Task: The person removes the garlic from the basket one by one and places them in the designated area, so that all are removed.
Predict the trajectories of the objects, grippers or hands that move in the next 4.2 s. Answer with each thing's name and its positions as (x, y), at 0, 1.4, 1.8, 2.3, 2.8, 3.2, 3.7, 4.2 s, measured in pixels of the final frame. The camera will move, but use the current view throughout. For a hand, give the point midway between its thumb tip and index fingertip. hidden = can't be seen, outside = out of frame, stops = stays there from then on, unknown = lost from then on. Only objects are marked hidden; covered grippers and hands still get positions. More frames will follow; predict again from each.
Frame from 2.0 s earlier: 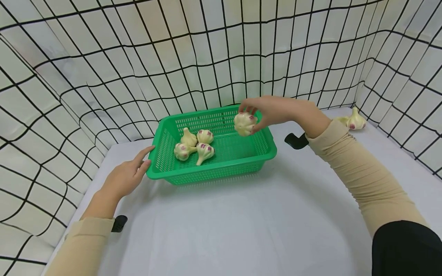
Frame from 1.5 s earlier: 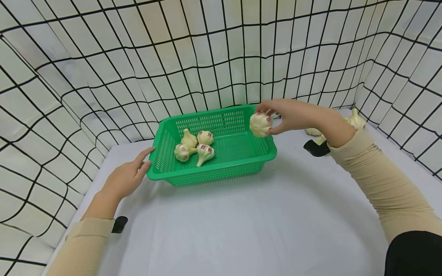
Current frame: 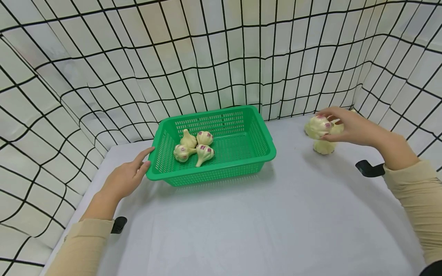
garlic bulb with purple streaks: (318, 127) (353, 138) (356, 139) (356, 140) (351, 141) stops
right hand: (309, 128) (338, 137) (342, 138) (342, 137) (337, 137) (334, 139) (336, 135) (344, 131)

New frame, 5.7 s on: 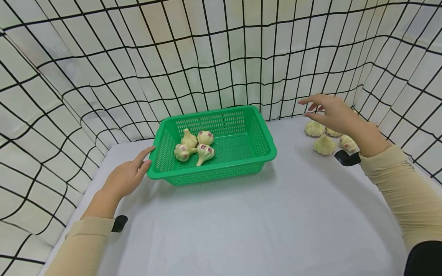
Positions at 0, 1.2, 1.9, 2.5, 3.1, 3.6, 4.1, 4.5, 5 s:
garlic bulb with purple streaks: (205, 153) (205, 153) (205, 153) (205, 153) (205, 152) (208, 152) (211, 147) (214, 141) (220, 132)
right hand: (293, 110) (225, 102) (200, 131) (197, 146) (193, 152) (198, 153) (203, 148) (206, 143) (211, 135)

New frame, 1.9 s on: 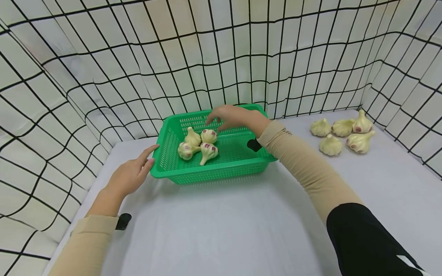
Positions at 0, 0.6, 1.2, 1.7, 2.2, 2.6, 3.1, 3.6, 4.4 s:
garlic bulb with purple streaks: (209, 152) (209, 152) (209, 151) (211, 151) (215, 146) (218, 140) (224, 131) (228, 125) (249, 117)
right hand: (203, 130) (201, 145) (196, 151) (201, 152) (206, 146) (210, 142) (215, 134) (220, 128) (243, 120)

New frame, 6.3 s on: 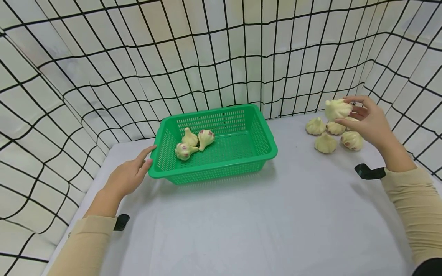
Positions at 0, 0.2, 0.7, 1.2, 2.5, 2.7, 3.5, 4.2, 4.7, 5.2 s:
garlic bulb with purple streaks: (338, 110) (346, 110) (365, 112) (378, 115) (377, 134) (375, 136) (369, 136) stops
right hand: (329, 112) (336, 112) (355, 112) (366, 112) (368, 131) (366, 132) (362, 135) (364, 134) (370, 124) (361, 113)

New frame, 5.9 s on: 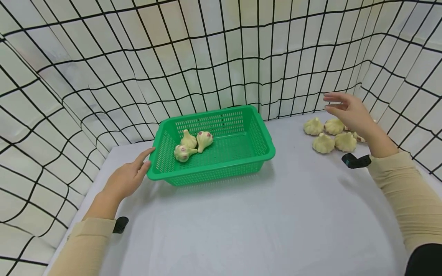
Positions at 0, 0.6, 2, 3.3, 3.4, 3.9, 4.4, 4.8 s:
right hand: (315, 101) (276, 97) (203, 104) (195, 135) (196, 136) (199, 140) (204, 140) (204, 136)

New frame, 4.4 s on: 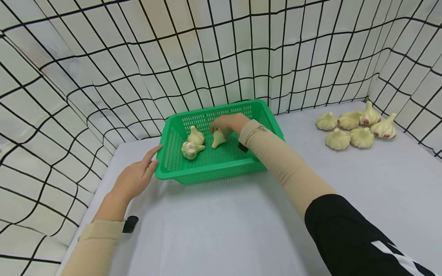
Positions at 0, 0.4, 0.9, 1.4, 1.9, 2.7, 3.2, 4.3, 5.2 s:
garlic bulb with purple streaks: (220, 136) (220, 133) (224, 122) (226, 120) (239, 117) (280, 113) (305, 124) (340, 159) (348, 160)
right hand: (211, 136) (212, 133) (216, 123) (217, 122) (231, 120) (272, 117) (296, 126) (331, 157) (343, 157)

